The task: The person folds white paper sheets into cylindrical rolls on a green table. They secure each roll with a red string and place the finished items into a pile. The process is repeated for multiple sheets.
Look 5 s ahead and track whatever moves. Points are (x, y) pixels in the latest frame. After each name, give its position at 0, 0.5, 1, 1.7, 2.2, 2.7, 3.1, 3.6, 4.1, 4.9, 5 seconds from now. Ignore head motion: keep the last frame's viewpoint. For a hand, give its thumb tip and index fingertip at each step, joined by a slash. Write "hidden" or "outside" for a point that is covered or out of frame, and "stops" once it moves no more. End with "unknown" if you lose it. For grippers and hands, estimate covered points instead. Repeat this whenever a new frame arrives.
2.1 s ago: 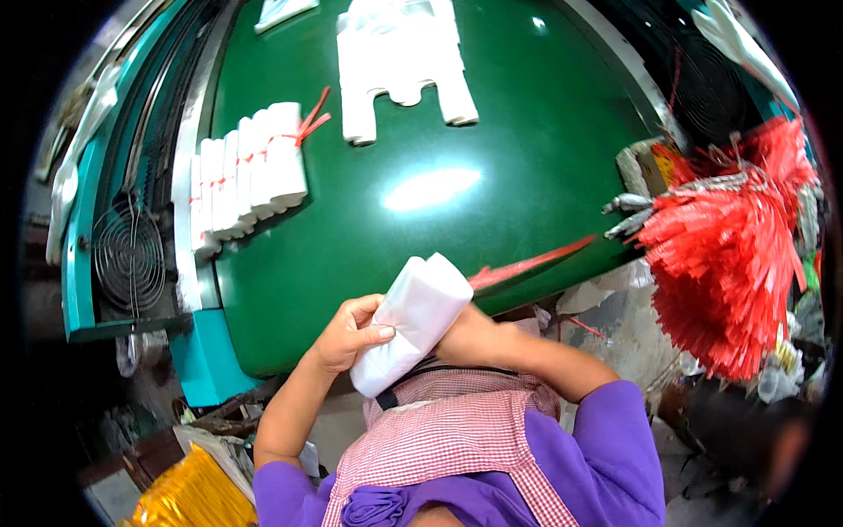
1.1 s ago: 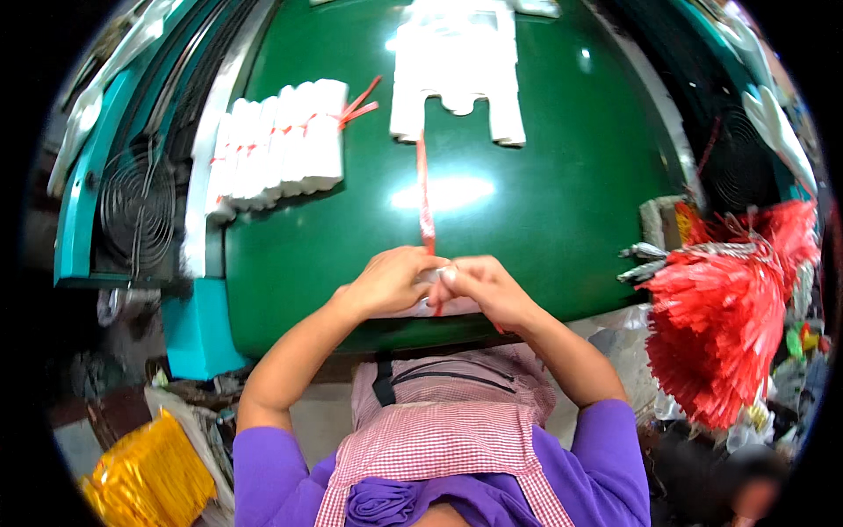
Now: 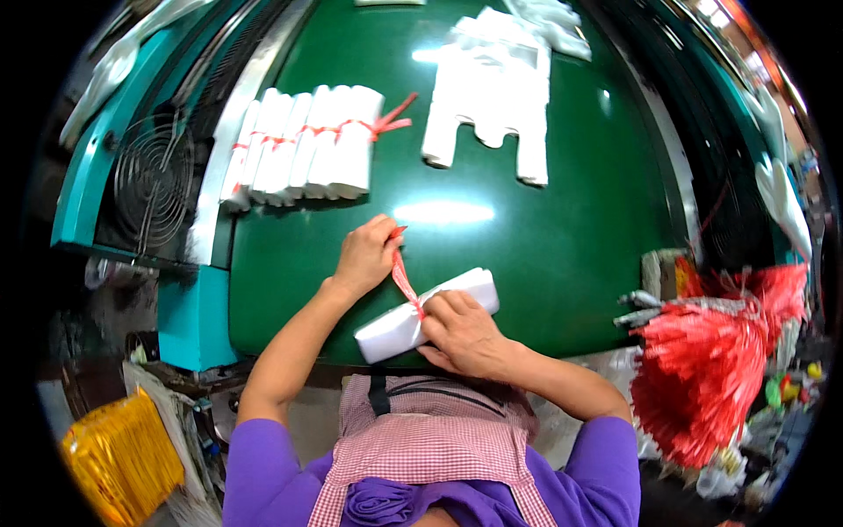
white plastic bag bundle: (424, 316) (377, 144) (380, 126) stops
red string: (404, 281) (389, 144) (392, 116) stops
white plastic bag bundle: (491, 95) (490, 86) (471, 217) (486, 193) (483, 203) (473, 253) (473, 237) (471, 257) (472, 259) stops
left hand: (398, 240)/(390, 240) (386, 186)/(384, 171) (408, 338)/(424, 298) (407, 294)/(422, 240) (395, 346)/(412, 302) (390, 334)/(412, 331) (462, 300)/(460, 286) (450, 310)/(447, 307) (443, 345)/(471, 341) (435, 352)/(464, 315) (433, 359)/(461, 339)
right hand: (432, 346)/(422, 323) (453, 140)/(455, 114) (466, 291)/(465, 263) (475, 262)/(477, 229) (477, 285)/(478, 278) (519, 358)/(504, 333) (495, 302)/(492, 290) (474, 309)/(475, 269) (480, 337)/(475, 301) (480, 322)/(478, 301) (471, 328)/(469, 312)

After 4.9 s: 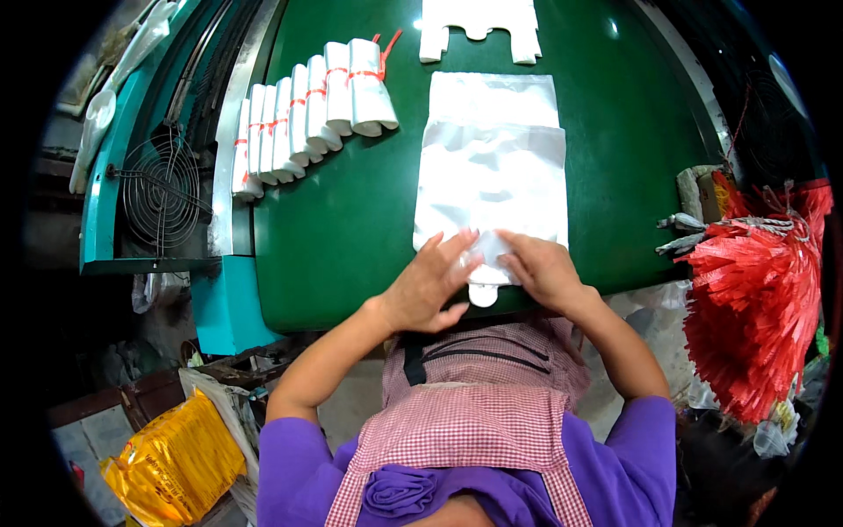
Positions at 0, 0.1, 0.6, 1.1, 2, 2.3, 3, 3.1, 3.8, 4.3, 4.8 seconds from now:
white plastic bag bundle: (491, 198) (493, 202) (490, 191) (498, 262) (494, 269) (510, 253) (448, 316) (426, 275) (454, 270) (444, 264) (449, 273)
red string: hidden hidden hidden hidden hidden hidden (536, 193) (461, 317) (460, 239) (481, 247) (427, 234)
left hand: (463, 301)/(484, 256) (463, 309)/(489, 284) (479, 231)/(489, 205) (449, 283)/(470, 270) (453, 290)/(470, 263) (478, 251)/(481, 220) (423, 324)/(444, 296) (409, 295)/(427, 266) (455, 258)/(459, 245) (464, 284)/(460, 277) (410, 212)/(402, 209)
right hand: (507, 264)/(502, 241) (500, 271)/(495, 254) (498, 265)/(500, 217) (552, 239)/(529, 212) (519, 301)/(520, 268) (538, 233)/(539, 220) (463, 336)/(450, 325) (493, 347)/(482, 338) (476, 281)/(466, 267) (474, 254)/(456, 249) (470, 283)/(439, 252)

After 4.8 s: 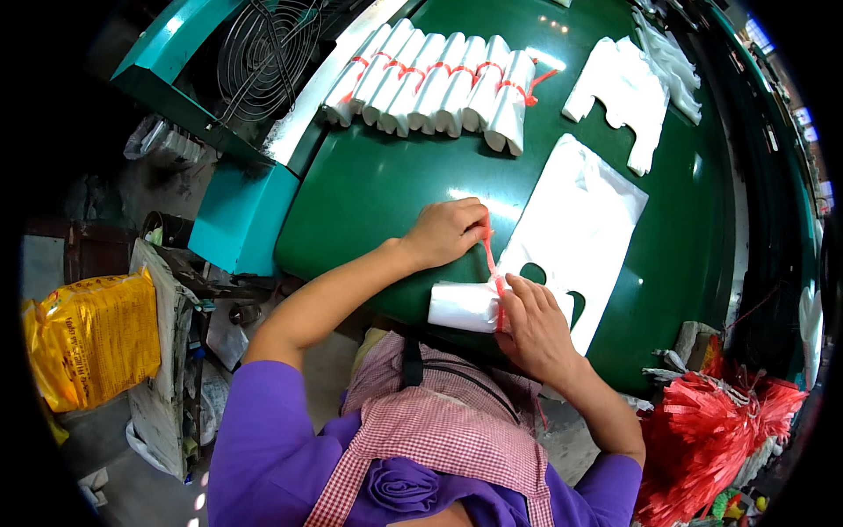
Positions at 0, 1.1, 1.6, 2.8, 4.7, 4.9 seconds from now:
white plastic bag bundle: (494, 308) (537, 108) stops
red string: (493, 263) (548, 99) stops
white plastic bag bundle: (577, 224) (556, 257) (554, 259) (550, 253) (509, 318) (488, 330)
left hand: (484, 234)/(478, 226) (446, 339)/(483, 323) (536, 304)/(538, 297) (523, 289)/(533, 280) (516, 326)/(523, 297) (492, 329)/(494, 308)
right hand: (504, 325)/(499, 288) (523, 363)/(544, 317) (566, 371)/(560, 354) (524, 366)/(539, 331) (643, 380)/(641, 365) (668, 367)/(662, 355)

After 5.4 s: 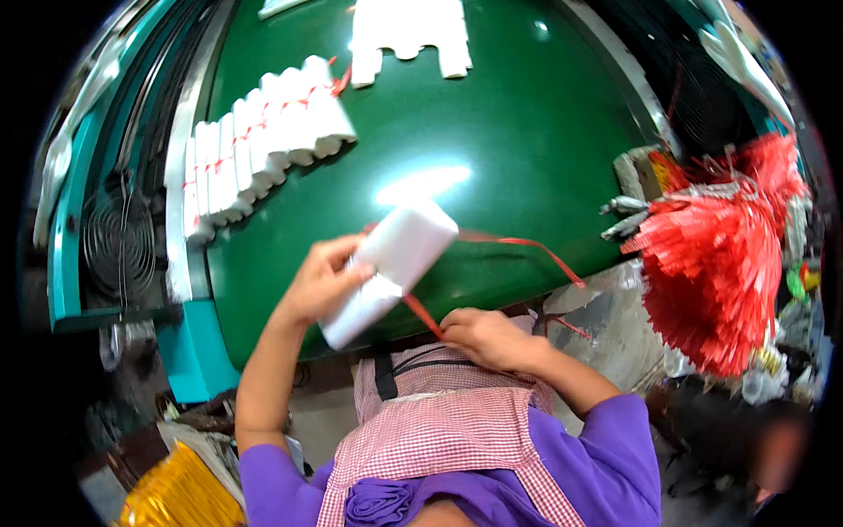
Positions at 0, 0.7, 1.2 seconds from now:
white plastic bag bundle: (389, 274) (401, 283) (403, 284)
red string: (461, 240) (404, 239) (397, 233)
left hand: (377, 276)/(385, 258) (418, 262)/(424, 246) (423, 267)/(415, 264)
right hand: (451, 349)/(445, 344) (442, 273)/(429, 264) (438, 277)/(430, 278)

